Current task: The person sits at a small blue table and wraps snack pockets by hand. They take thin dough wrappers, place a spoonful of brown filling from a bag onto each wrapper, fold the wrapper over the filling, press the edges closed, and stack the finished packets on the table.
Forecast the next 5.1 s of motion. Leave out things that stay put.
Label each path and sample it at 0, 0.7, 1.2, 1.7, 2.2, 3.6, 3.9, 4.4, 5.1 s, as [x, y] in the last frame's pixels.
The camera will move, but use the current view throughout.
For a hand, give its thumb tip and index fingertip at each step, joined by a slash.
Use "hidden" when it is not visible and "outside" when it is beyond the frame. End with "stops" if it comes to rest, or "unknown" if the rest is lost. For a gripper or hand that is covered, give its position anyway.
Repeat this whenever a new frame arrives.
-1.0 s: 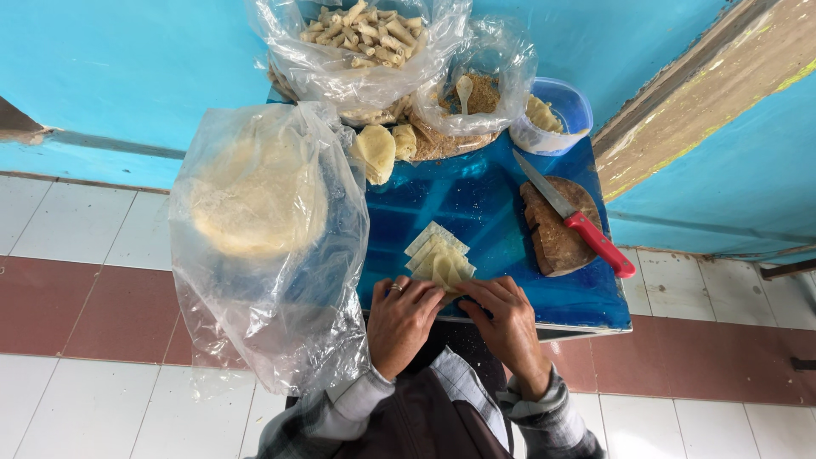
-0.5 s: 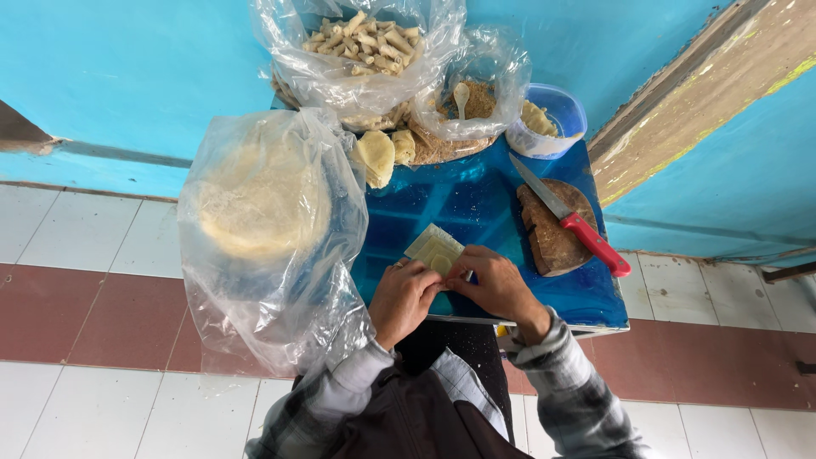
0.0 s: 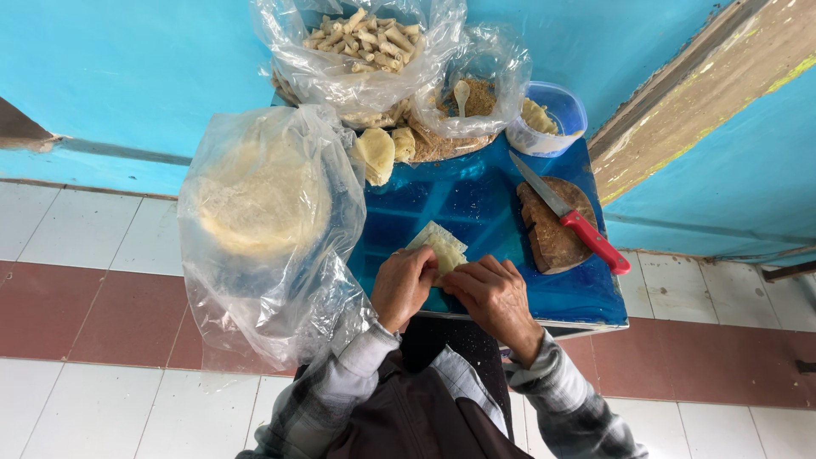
thin pale dough wrapper: [442, 263] [442, 260] [441, 260] [440, 257] [438, 253] [462, 247] [461, 244] [546, 134] hidden
left hand: [434, 271]/[430, 268] [435, 270]/[429, 266] [432, 272]/[431, 268] [430, 268]/[433, 259] [424, 261]/[430, 251] [455, 272]/[452, 257] [441, 269]/[437, 252] [441, 276]/[437, 266] [444, 274]/[439, 259]
right hand: [450, 290]/[450, 279] [449, 283]/[449, 270] [448, 272]/[451, 264] [448, 269]/[449, 259] [456, 269]/[443, 246] [461, 263]/[466, 241] [452, 258]/[460, 239] [540, 142]/[545, 136] [496, 95]/[502, 102]

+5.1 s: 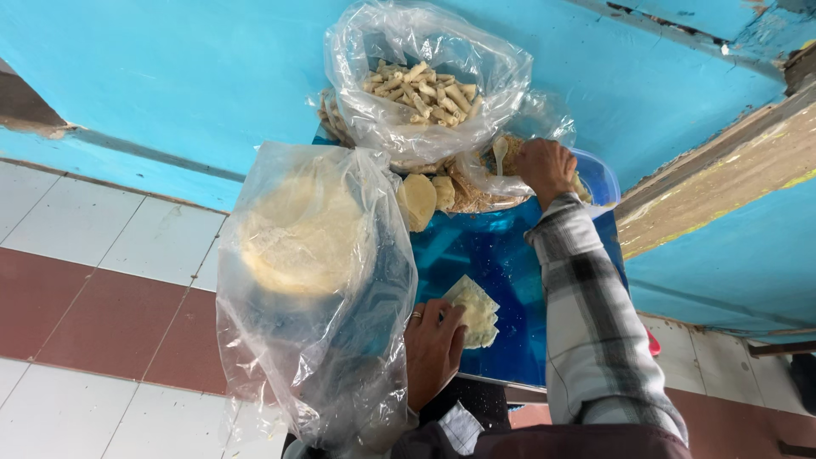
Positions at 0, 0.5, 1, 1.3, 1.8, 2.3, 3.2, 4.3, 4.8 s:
small white plastic spoon: [500, 153] [499, 146] [496, 175] [513, 155] [492, 171] [527, 159] [485, 323] [465, 320] [509, 148]
left hand: [464, 326]/[461, 310] [462, 334]/[461, 317] [460, 332]/[460, 320] [455, 326]/[456, 316] [453, 320]/[453, 315] [455, 324]/[454, 315] [449, 321]/[451, 305] [432, 333]/[426, 324] [437, 330]/[433, 324]
right hand: [524, 151]/[528, 159] [498, 166]/[507, 159] [510, 164]/[503, 168] [534, 154]/[529, 152] [497, 159]/[494, 159] [546, 156]/[543, 152] [509, 322]/[502, 312] [517, 333]/[504, 320] [533, 147]/[536, 132]

